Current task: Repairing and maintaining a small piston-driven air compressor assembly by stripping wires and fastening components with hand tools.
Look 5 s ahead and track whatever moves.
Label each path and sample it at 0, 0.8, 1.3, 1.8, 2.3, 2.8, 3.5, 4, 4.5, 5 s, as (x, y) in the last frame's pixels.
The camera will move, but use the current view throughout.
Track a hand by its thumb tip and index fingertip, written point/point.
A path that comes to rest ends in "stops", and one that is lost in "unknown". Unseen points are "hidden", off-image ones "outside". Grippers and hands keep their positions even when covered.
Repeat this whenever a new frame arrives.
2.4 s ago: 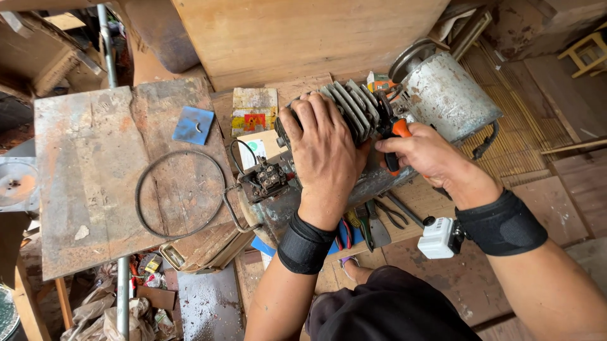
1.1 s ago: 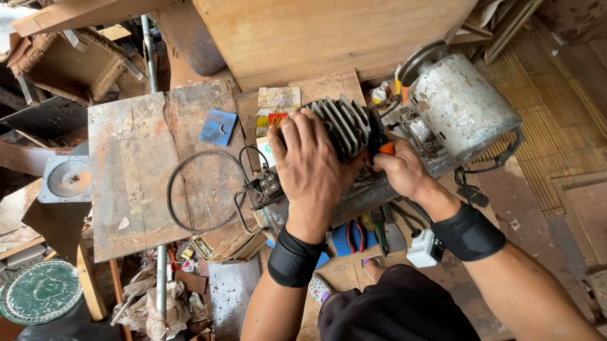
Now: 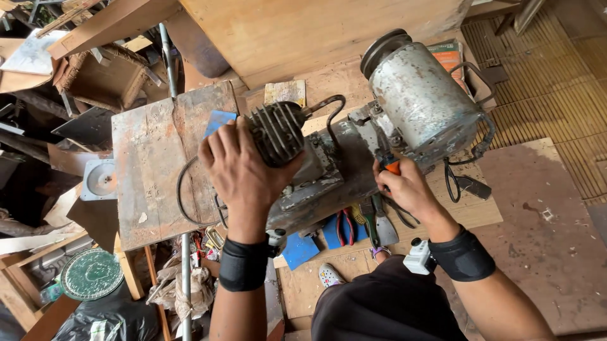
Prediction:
orange and black combination pliers: (387, 162) (371, 178) (430, 195) (462, 192) (454, 184) (457, 171) (447, 172) (452, 175) (447, 208) outside
left hand: (305, 157)/(241, 123) (314, 153)/(262, 110) (303, 154)/(252, 116) (285, 151)/(247, 120) (281, 152)/(250, 120) (280, 151)/(252, 116) (276, 155)/(243, 113) (276, 147)/(235, 111) (293, 152)/(240, 115) (281, 147)/(235, 103)
right hand: (381, 175)/(377, 175) (372, 189)/(371, 186) (437, 207)/(427, 212) (484, 202)/(440, 202) (481, 197)/(435, 195) (473, 172)/(434, 184) (443, 169)/(433, 185) (438, 179)/(449, 195) (437, 214)/(450, 219) outside

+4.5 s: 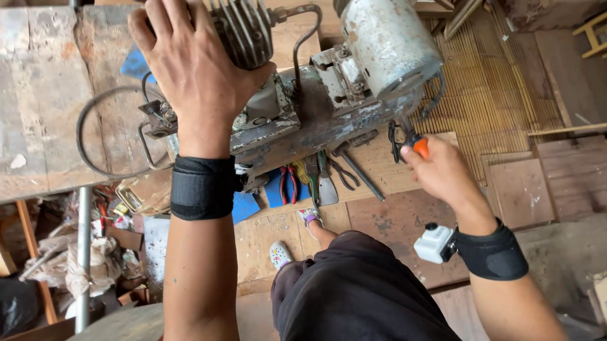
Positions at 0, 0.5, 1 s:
orange and black combination pliers: (415, 144) (514, 267) (502, 236)
left hand: (263, 65)/outside (247, 62)/outside (248, 70)/(166, 1)
right hand: (407, 150)/(417, 156) (504, 266)/(492, 266) (497, 240)/(484, 235)

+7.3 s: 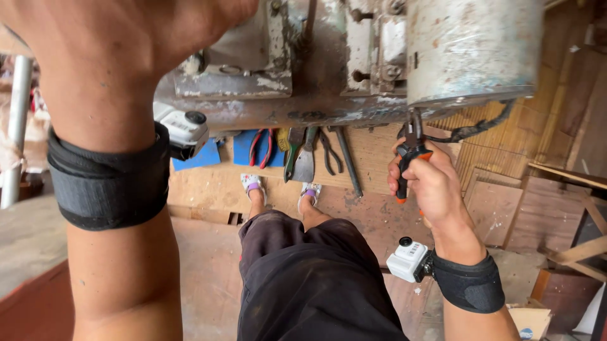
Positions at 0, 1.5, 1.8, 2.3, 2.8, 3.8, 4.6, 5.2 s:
orange and black combination pliers: (413, 153) (392, 162) (384, 159) (395, 166) (393, 165) (403, 167) stops
left hand: (185, 2)/outside (352, 183)/(356, 142) (375, 194)/(404, 155) (394, 215)/(410, 158) (386, 212)/(414, 158) (403, 224)/(412, 153) (399, 228)/(413, 157) (394, 229)/(407, 162)
right hand: (412, 171)/(395, 151) (384, 176)/(389, 179) (381, 173)/(372, 180) (402, 168)/(385, 179) (405, 165)/(388, 176) (414, 168)/(411, 189) (415, 167)/(409, 192) (405, 177)/(391, 190)

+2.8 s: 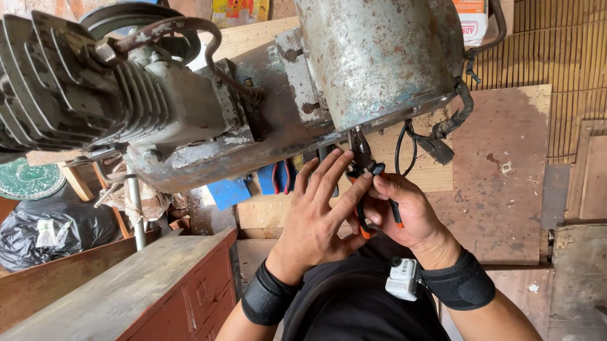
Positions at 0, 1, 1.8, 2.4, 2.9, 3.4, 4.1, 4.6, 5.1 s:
orange and black combination pliers: (370, 177) (376, 180) (376, 183) (378, 182) (375, 179) (376, 176) (378, 179) (373, 177) (384, 186)
left hand: (365, 234)/(369, 173) (376, 249)/(357, 173) (374, 254)/(359, 177) (371, 255)/(361, 181) (371, 255)/(354, 181) (364, 241)/(353, 174) (370, 251)/(358, 180) (364, 245)/(356, 178) (365, 251)/(351, 189)
right hand: (383, 175)/(368, 190) (387, 179)/(391, 203) (390, 178)/(389, 208) (382, 190)/(373, 206) (391, 174)/(385, 195) (367, 185)/(373, 194) (391, 177)/(391, 201) (380, 183)/(374, 199) (394, 188)/(390, 212)

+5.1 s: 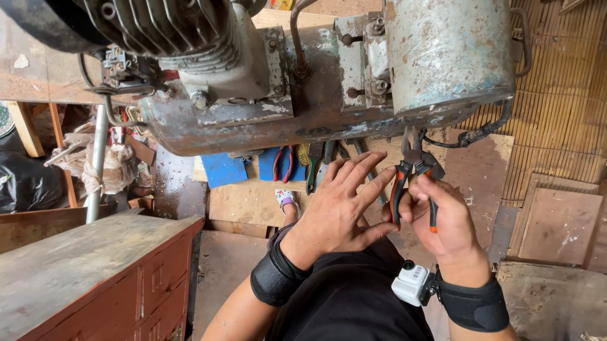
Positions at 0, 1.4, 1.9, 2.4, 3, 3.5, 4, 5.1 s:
orange and black combination pliers: (414, 172) (405, 172) (411, 171) (405, 163) (406, 172) (404, 166) (440, 186) (301, 182)
left hand: (394, 230)/(393, 167) (383, 234)/(384, 177) (388, 236)/(388, 182) (388, 230)/(382, 179) (396, 235)/(392, 180) (395, 228)/(393, 179) (423, 229)/(422, 189) (283, 273)/(248, 257)
right hand: (424, 175)/(416, 198) (415, 175)/(411, 197) (434, 167)/(428, 200) (392, 169)/(393, 189) (422, 169)/(420, 196) (401, 171)/(394, 189) (433, 194)/(432, 207) (297, 203)/(299, 201)

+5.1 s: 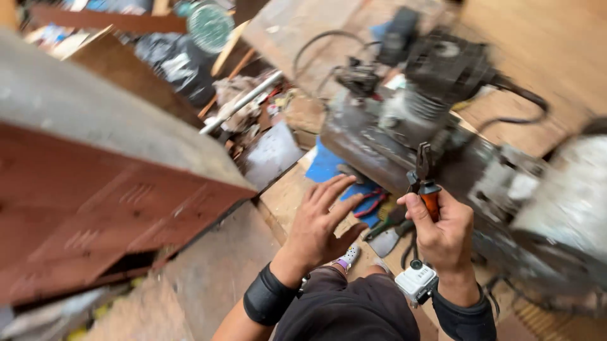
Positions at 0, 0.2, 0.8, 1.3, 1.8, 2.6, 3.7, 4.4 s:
orange and black combination pliers: (424, 187) (377, 174) (349, 140) (365, 127) (366, 128) (365, 153) (500, 281) (490, 273)
left hand: (363, 227)/(360, 195) (322, 216)/(310, 189) (308, 167)/(299, 142) (333, 114)/(323, 68) (339, 101)/(334, 81) (334, 95)/(328, 75) (345, 94)/(335, 63) (494, 240)/(533, 202)
right hand: (410, 195)/(405, 199) (366, 179)/(364, 186) (342, 147)/(343, 160) (361, 132)/(356, 142) (356, 133)/(350, 141) (353, 154)/(352, 160) (491, 291)/(483, 300) (496, 282)/(467, 292)

